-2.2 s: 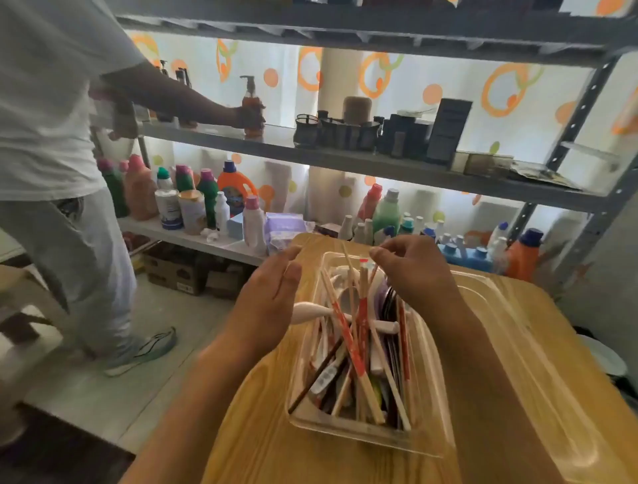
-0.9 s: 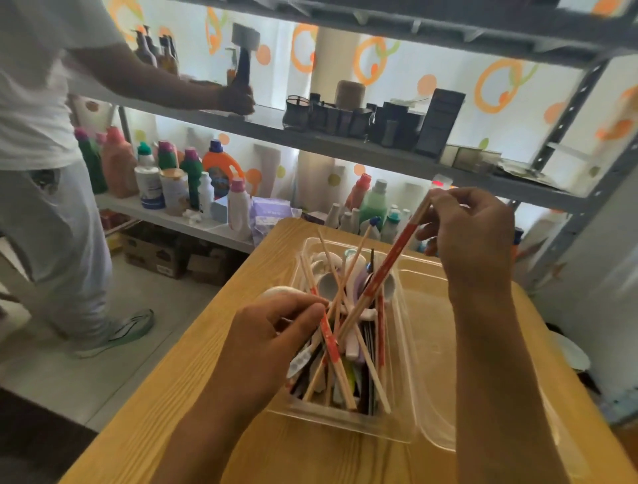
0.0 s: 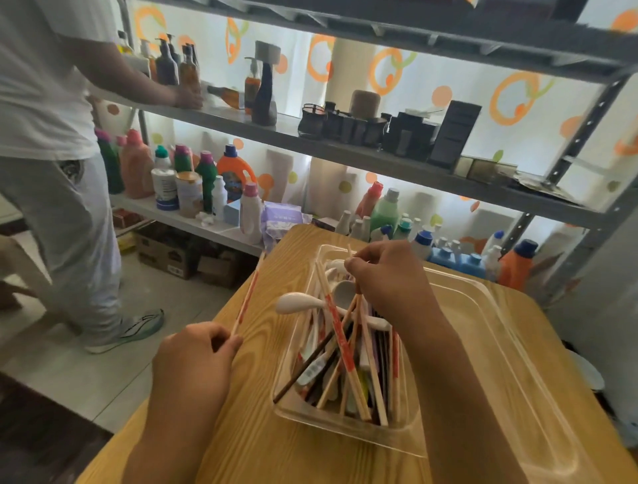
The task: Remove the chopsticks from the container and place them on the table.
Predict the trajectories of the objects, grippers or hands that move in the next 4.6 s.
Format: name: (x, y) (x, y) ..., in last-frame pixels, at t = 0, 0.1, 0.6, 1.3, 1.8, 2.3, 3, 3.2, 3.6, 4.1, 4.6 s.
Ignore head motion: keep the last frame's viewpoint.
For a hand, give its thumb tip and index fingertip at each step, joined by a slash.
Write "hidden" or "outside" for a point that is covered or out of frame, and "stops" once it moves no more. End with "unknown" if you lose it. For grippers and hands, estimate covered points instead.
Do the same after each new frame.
chopsticks in red-printed wrapper: (246, 301) (244, 317) (276, 349) (276, 359) stops
chopsticks in red-printed wrapper: (342, 340) (342, 340) (342, 340) (342, 340) (335, 326) (319, 277) (247, 280) (248, 310) (270, 341) stops
left hand: (240, 327)/(239, 334) (240, 335)/(239, 344) (279, 360)/(275, 365) (270, 338)/(280, 342) (270, 326)/(278, 323) (291, 337)/(305, 318) (245, 318)/(242, 308) (243, 330)/(242, 330) (264, 353)/(264, 357) (255, 335)/(257, 339) (251, 323)/(255, 321)
right hand: (348, 257)/(345, 256) (345, 261)/(343, 262) (335, 276)/(333, 283) (319, 288)/(328, 292) (318, 277)/(322, 283) (350, 228)/(344, 239) (365, 241)/(362, 247) (367, 250)/(364, 258) (366, 260)/(366, 266) (345, 272)/(352, 279) (349, 268)/(352, 275)

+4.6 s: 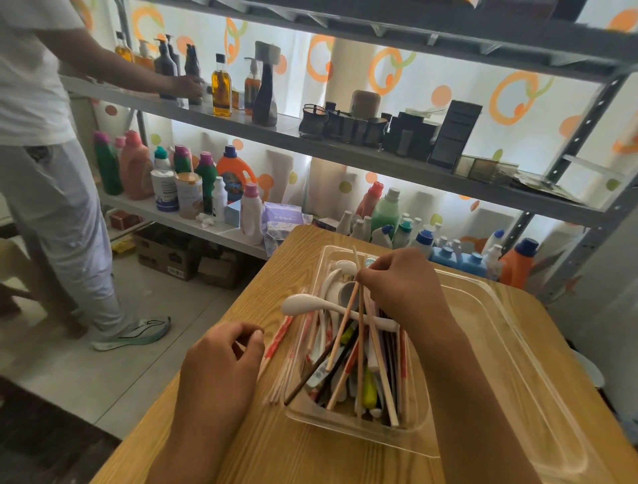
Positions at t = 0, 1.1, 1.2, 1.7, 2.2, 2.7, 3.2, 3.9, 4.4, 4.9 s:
light wooden chopstick: (360, 339) (328, 304) (321, 302) (246, 345) (274, 355) stops
light wooden chopstick: (344, 319) (344, 319) (344, 319) (345, 318) (344, 319) (350, 316) (316, 280) (271, 279) (269, 346) (278, 345)
left hand: (259, 325)/(263, 323) (306, 355)/(313, 342) (297, 345)/(305, 337) (244, 332)/(247, 334) (270, 356)/(269, 361) (259, 339)/(265, 336) (290, 336)/(299, 326) (270, 329)/(267, 322) (256, 355)/(257, 364) (275, 358)/(272, 359)
right hand: (355, 269)/(359, 276) (369, 221)/(362, 237) (370, 221)/(360, 237) (349, 265)/(350, 267) (345, 288)/(359, 285) (340, 284)/(353, 292) (322, 248)/(319, 267) (348, 244)/(342, 260) (367, 260)/(365, 273) (360, 292)/(373, 290)

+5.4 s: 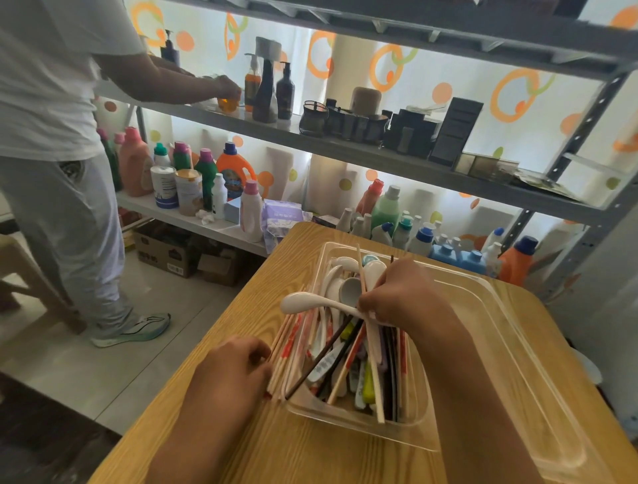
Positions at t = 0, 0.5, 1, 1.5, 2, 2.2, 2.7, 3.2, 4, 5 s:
long pale wooden chopstick: (370, 334) (351, 294) (324, 280) (308, 267) (270, 337) (275, 330) (283, 327) stops
dark brown chopstick: (325, 349) (325, 349) (325, 349) (325, 349) (325, 349) (325, 349) (326, 347) (327, 348) (384, 297) (307, 261)
left hand: (273, 356)/(277, 348) (277, 328)/(277, 326) (301, 328)/(315, 327) (297, 338)/(305, 323) (257, 335)/(259, 341) (253, 337)/(257, 341) (273, 343)/(272, 342) (273, 332)/(277, 324) (278, 330)/(285, 324) (281, 326)/(286, 330)
right hand: (351, 302)/(368, 296) (346, 264)/(351, 278) (320, 253)/(319, 269) (321, 241)/(316, 259) (356, 258)/(354, 272) (360, 271)/(360, 281) (352, 295)/(366, 296) (348, 301)/(362, 293) (355, 251)/(361, 276) (376, 234)/(366, 254)

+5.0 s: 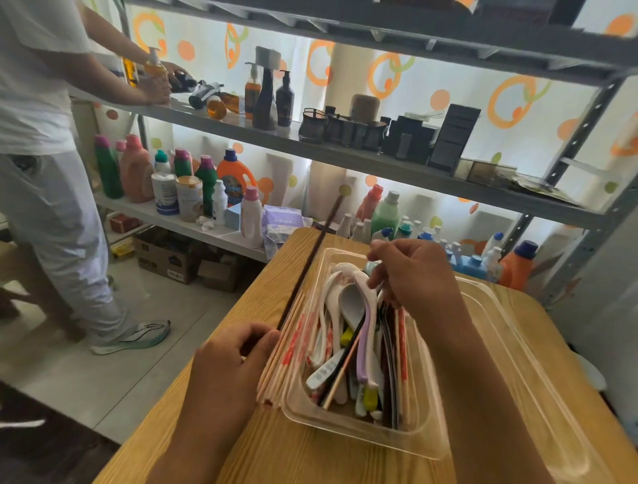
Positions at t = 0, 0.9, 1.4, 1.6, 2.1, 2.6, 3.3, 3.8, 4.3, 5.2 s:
dark brown chopstick: (306, 268) (282, 327) (291, 322) stops
chopsticks in red-printed wrapper: (404, 349) (404, 349) (403, 345) (405, 348) (410, 338) (406, 341) (411, 338) (352, 283) (275, 291) (262, 331)
left hand: (281, 333)/(286, 337) (269, 347)/(266, 358) (267, 342)/(267, 350) (269, 339)/(273, 345) (283, 337)/(291, 332) (284, 338)/(291, 331) (285, 340)/(291, 331) (304, 338)/(319, 344) (269, 325)/(272, 327) (247, 343)/(247, 335)
right hand: (375, 240)/(366, 261) (396, 310)/(406, 317) (397, 314)/(405, 314) (394, 309)/(404, 315) (397, 306)/(412, 316) (398, 304)/(409, 317) (399, 311)/(413, 322) (352, 263)/(343, 274) (401, 264)/(398, 275) (396, 323)/(405, 320)

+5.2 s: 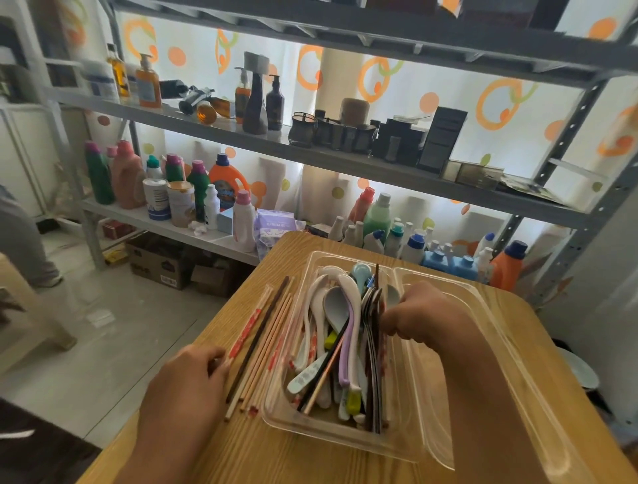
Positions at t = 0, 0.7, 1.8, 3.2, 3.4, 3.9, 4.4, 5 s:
chopsticks in red-printed wrapper: (384, 344) (353, 292) (232, 307) (227, 320) stops
black chopstick: (331, 352) hidden (324, 363) (325, 346) (313, 337) (338, 277) (353, 250) (282, 266)
left hand: (230, 348)/(230, 340) (248, 330)/(255, 319) (225, 338)/(225, 329) (294, 365)/(290, 337) (294, 364)/(293, 341) (280, 353)/(291, 338) (268, 331)/(280, 313) (254, 333)/(259, 321)
right hand: (380, 325)/(389, 322) (360, 263)/(363, 278) (325, 346)/(313, 338) (312, 362)/(306, 352) (307, 345)/(301, 334) (319, 268)/(319, 257) (372, 217)/(361, 209) (327, 261)/(320, 277)

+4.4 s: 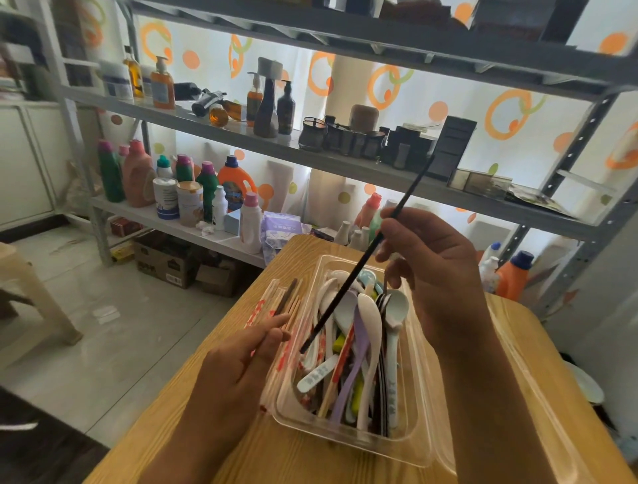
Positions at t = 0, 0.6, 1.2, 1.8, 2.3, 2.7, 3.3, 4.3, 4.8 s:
black chopstick: (367, 255) (295, 268) (246, 324) (253, 321) stops
chopsticks in red-printed wrapper: (345, 351) (345, 351) (342, 356) (342, 349) (341, 304) (321, 274) (229, 303) (243, 327) (243, 327)
left hand: (282, 331)/(293, 314) (266, 333)/(272, 322) (220, 350)/(225, 361) (236, 344)/(236, 342) (235, 345)/(225, 330) (271, 322)/(284, 326) (229, 335)/(224, 320) (226, 344)/(224, 339) (231, 340)/(230, 326)
right hand: (387, 224)/(376, 215) (340, 265)/(332, 280) (341, 340)/(350, 339) (337, 343)/(338, 330) (331, 309)/(341, 325) (316, 278)/(314, 302) (313, 333)/(312, 342) (308, 345)/(300, 347) (309, 338)/(305, 348)

